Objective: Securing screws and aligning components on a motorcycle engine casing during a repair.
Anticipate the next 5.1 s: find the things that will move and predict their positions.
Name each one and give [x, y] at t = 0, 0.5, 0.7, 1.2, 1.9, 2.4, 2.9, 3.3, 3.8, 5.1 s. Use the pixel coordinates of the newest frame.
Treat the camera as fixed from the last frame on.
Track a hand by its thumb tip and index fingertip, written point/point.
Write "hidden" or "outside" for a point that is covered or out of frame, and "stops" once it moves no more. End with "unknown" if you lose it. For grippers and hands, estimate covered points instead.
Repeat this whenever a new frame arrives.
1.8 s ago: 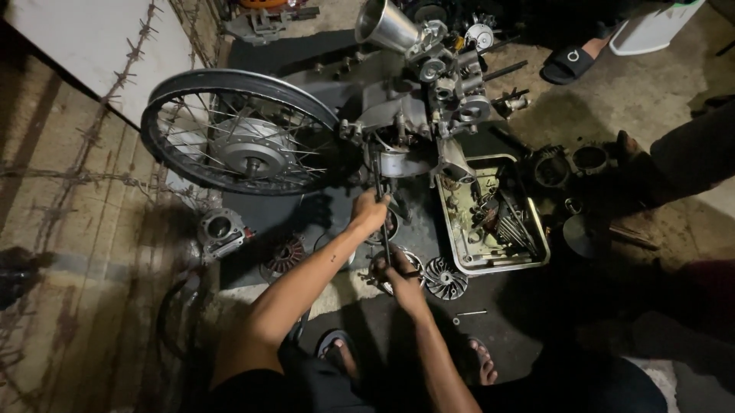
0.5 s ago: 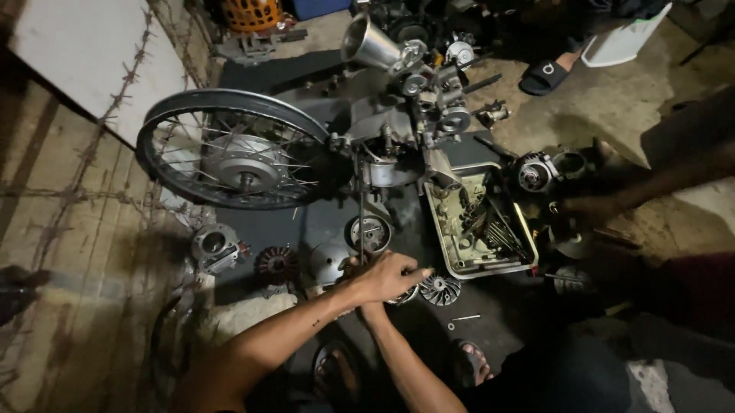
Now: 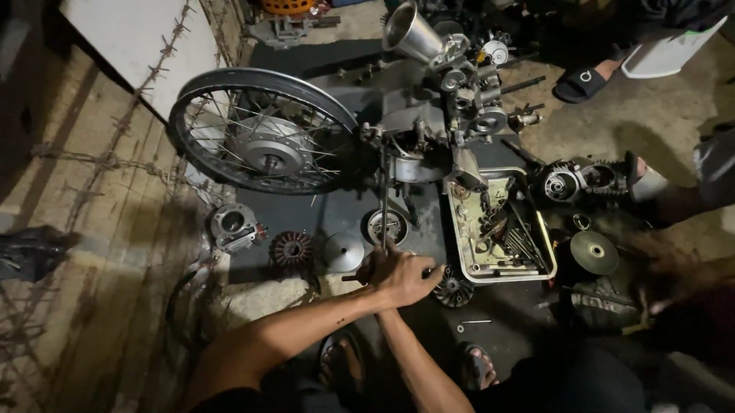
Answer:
left hand: [443, 272]/[423, 283] [438, 273]/[425, 277] [421, 250]/[394, 269] [393, 224]/[380, 222] [400, 227]/[385, 222] [385, 213]/[376, 208] [393, 225]/[380, 212] [387, 212]/[380, 206] [390, 218]/[384, 212] [399, 214]/[380, 206]
right hand: [425, 301]/[428, 290] [368, 267]/[375, 262] [374, 268]/[380, 265] [363, 298]/[385, 247] [380, 251]/[381, 255] [380, 241]/[376, 248] [372, 245]/[379, 252] [379, 242]/[379, 247] [373, 248]/[371, 254] [382, 243]/[382, 250]

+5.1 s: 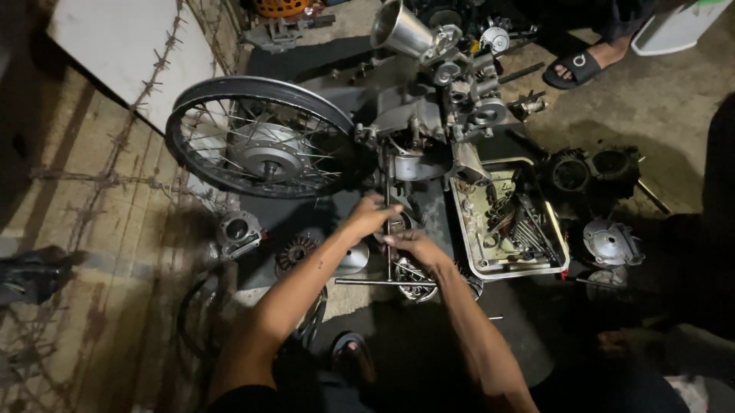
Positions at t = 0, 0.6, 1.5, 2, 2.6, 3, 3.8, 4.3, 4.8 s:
metal T-handle socket wrench: [388, 227] [389, 227] [389, 228] [387, 228] [387, 228] [390, 229] [388, 229] [384, 238] [386, 263]
left hand: [400, 207]/[382, 200] [404, 206]/[393, 203] [389, 213]/[387, 200] [398, 216]/[380, 201] [398, 214]/[386, 204] [404, 203]/[393, 200] [400, 205]/[389, 198] [393, 226]/[392, 218] [398, 245]/[397, 241]
right hand: [385, 237]/[386, 244] [386, 239]/[386, 243] [387, 231]/[387, 233] [385, 242]/[389, 247] [387, 237]/[385, 242] [389, 232]/[389, 240] [384, 236]/[393, 245] [405, 175]/[413, 180] [393, 147]/[402, 150]

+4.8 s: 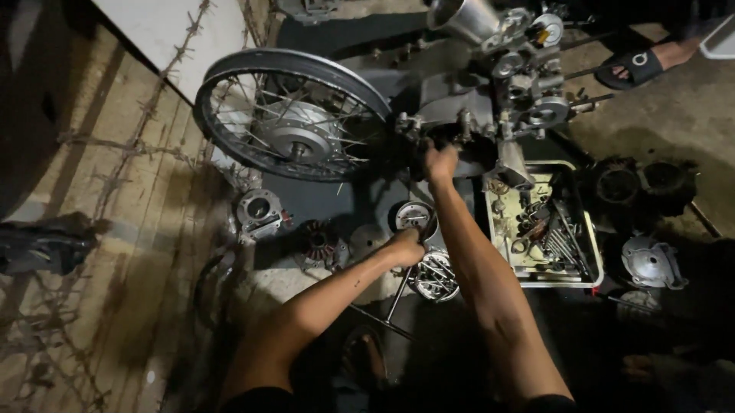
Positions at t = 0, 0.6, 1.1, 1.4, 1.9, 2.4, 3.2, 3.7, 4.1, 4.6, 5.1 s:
metal T-handle socket wrench: [411, 263] [414, 267] [415, 270] [418, 241] [419, 228] [415, 247] [420, 260] stops
left hand: [426, 245]/[424, 240] [430, 255]/[421, 244] [426, 259]/[423, 254] [429, 244]/[427, 237] [431, 203]/[422, 193] [426, 245]/[423, 238] [433, 247]/[424, 244] [443, 248]/[429, 244] [444, 247]/[430, 243] stops
right hand: [429, 139]/[437, 143] [431, 141]/[442, 144] [436, 148]/[442, 145] [442, 146]/[445, 143] [446, 199]/[447, 201] [427, 138]/[432, 144] [433, 140]/[436, 143] [437, 142]/[442, 142] [430, 148]/[445, 145] [434, 146]/[441, 144] [439, 151]/[445, 146]

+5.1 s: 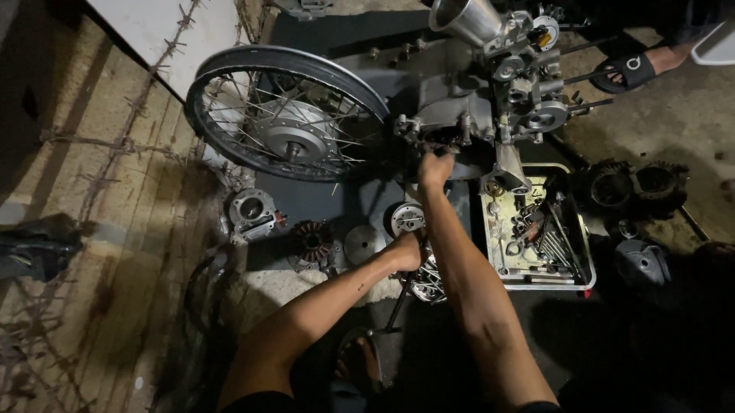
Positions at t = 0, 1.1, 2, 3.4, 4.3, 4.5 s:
metal T-handle socket wrench: [412, 266] [404, 267] [418, 260] [409, 296] [409, 312] [409, 312]
left hand: [437, 256]/[421, 242] [417, 264]/[415, 252] [434, 253]/[424, 236] [434, 289]/[431, 281] [418, 290]/[409, 283] [416, 283]/[407, 277]
right hand: [431, 154]/[437, 148] [439, 241]/[440, 239] [437, 268]/[430, 265] [460, 259]/[455, 263] [456, 316]/[459, 310] [461, 324]/[465, 315]

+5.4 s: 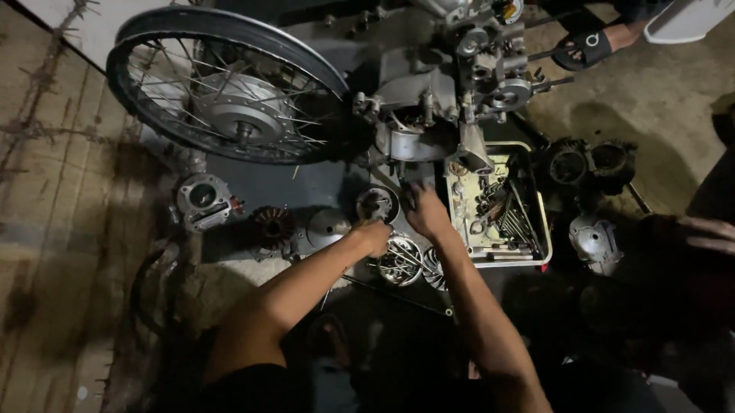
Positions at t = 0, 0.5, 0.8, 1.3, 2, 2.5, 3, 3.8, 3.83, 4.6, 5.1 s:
hammer with red-tipped handle: [544, 258] [544, 258] [544, 258] hidden hidden hidden hidden [569, 278] [569, 273] [596, 240] [442, 183]
left hand: [387, 244]/[382, 239] [382, 251]/[374, 247] [383, 251]/[374, 247] [372, 256]/[367, 250] [378, 245]/[365, 247] [397, 192]/[400, 166] [405, 192]/[410, 165] [410, 205]/[417, 176] [408, 204]/[414, 175] [410, 213]/[410, 198] [415, 216]/[406, 215]
right hand: [401, 200]/[403, 191] [406, 196]/[402, 159] [407, 197]/[402, 160] [436, 194]/[432, 175] [456, 188]/[446, 173] [497, 230]/[498, 233] [469, 293]/[476, 284] [541, 285]/[552, 279] [543, 289]/[554, 283] [596, 265]/[604, 217] [426, 203]/[429, 193]

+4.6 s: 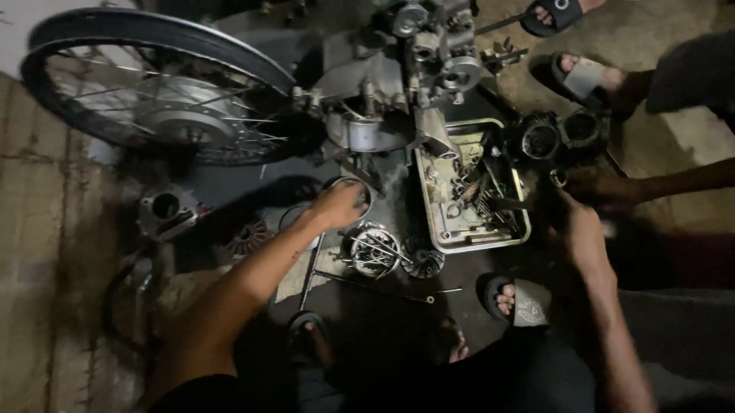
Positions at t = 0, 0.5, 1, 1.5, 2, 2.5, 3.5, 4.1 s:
hammer with red-tipped handle: [549, 209] [381, 173] [372, 130] [371, 154] [372, 171] [365, 179] [357, 182] [354, 184]
left hand: [366, 207]/[365, 192] [370, 209]/[363, 209] [322, 157]/[297, 152] [324, 159]/[313, 160] [321, 159]/[313, 163] [323, 158]/[317, 165] [320, 159]/[317, 165] [316, 157]/[314, 172]
right hand: [554, 234]/[555, 186] [374, 195]/[376, 184] [363, 128]/[366, 140] [367, 153]/[369, 162] [370, 170]/[367, 171] [356, 173]/[351, 175] [350, 179]/[351, 180] [346, 183]/[347, 178]

